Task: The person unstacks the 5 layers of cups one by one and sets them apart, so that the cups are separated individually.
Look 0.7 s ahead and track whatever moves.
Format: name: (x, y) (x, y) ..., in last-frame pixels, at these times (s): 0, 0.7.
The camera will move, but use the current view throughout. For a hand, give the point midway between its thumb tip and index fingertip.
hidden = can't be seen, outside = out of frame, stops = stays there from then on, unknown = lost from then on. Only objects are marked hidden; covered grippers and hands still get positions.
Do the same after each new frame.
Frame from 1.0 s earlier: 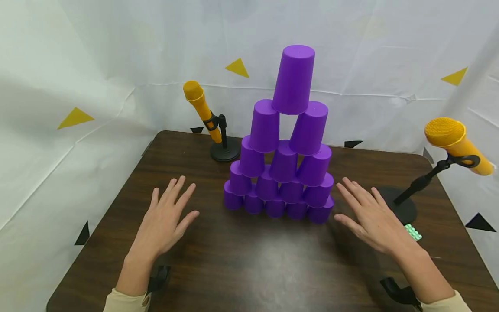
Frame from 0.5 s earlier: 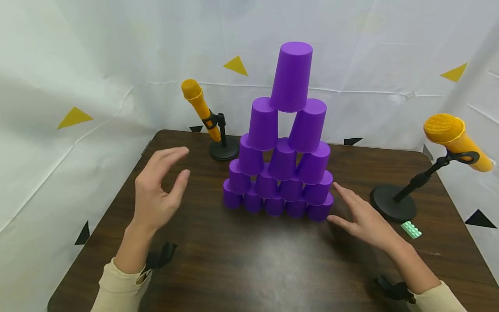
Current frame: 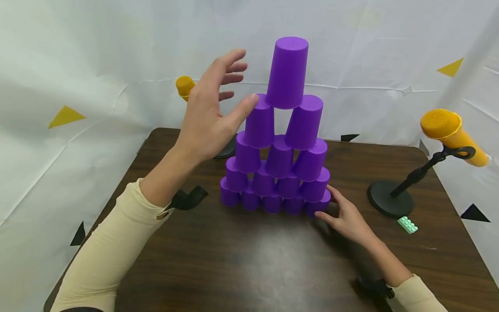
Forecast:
left hand: (252, 80) (286, 67)

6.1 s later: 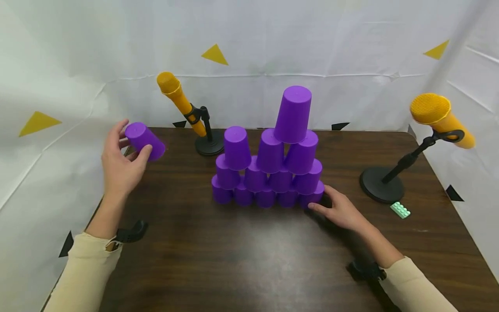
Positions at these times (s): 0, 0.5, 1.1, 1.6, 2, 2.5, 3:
purple plastic cup: (145, 142) (143, 169) stops
left hand: (148, 135) (147, 162) (149, 162) (147, 162) (140, 154) (204, 120) (287, 108)

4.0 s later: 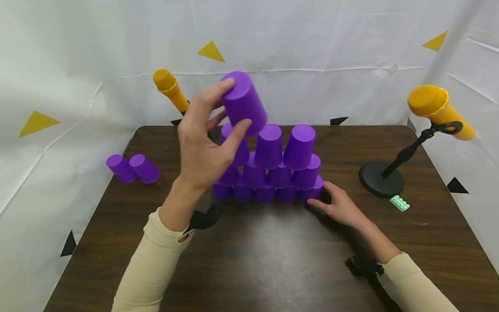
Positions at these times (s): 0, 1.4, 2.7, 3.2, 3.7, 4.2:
purple plastic cup: (244, 102) (167, 169) stops
purple plastic cup: (238, 149) (238, 149) (238, 149) (235, 144) (218, 151) (127, 181)
left hand: (245, 106) (173, 164) (217, 140) (241, 137) (219, 145) (131, 174)

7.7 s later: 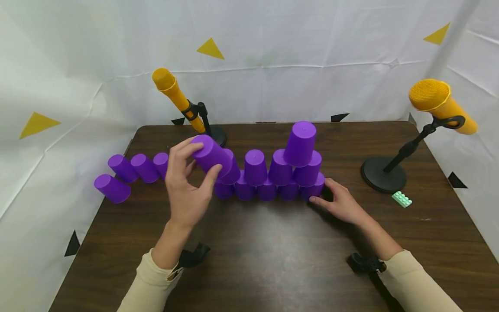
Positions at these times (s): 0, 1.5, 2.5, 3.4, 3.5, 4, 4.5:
purple plastic cup: (211, 156) (135, 188) (127, 187) stops
purple plastic cup: (300, 144) (300, 144) (300, 144) (300, 144) (304, 143) (304, 143) (258, 159)
left hand: (215, 155) (141, 183) (191, 166) (309, 143) (311, 142) (309, 142) (261, 159)

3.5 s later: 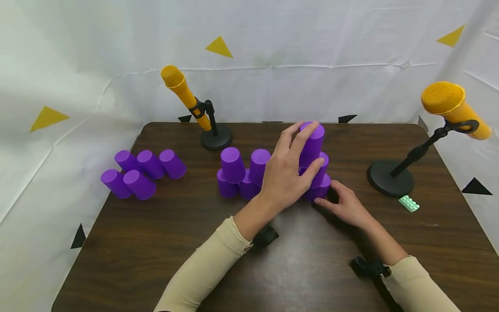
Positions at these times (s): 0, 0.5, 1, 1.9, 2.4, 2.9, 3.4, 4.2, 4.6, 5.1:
purple plastic cup: (311, 144) (311, 144) (264, 159) (161, 181) stops
purple plastic cup: (233, 165) (233, 165) (233, 165) (233, 165) (233, 165) (233, 165) (233, 165) (233, 165) (197, 181) (111, 206)
left hand: (319, 143) (317, 143) (268, 158) (167, 177) (168, 178) (163, 173) (219, 168) (236, 162) (197, 181) (116, 200)

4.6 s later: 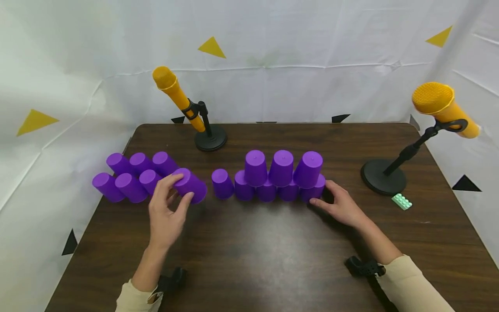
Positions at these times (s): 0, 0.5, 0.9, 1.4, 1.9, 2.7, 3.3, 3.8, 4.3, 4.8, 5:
purple plastic cup: (189, 185) (102, 211) (100, 210) (95, 209) stops
purple plastic cup: (256, 168) (256, 168) (256, 168) (256, 168) (256, 168) (255, 167) (239, 177) (142, 204) (125, 210) stops
left hand: (192, 184) (108, 203) (104, 203) (100, 204) (172, 181) (261, 163) (243, 175) (149, 199) (132, 203) (130, 202) (128, 202)

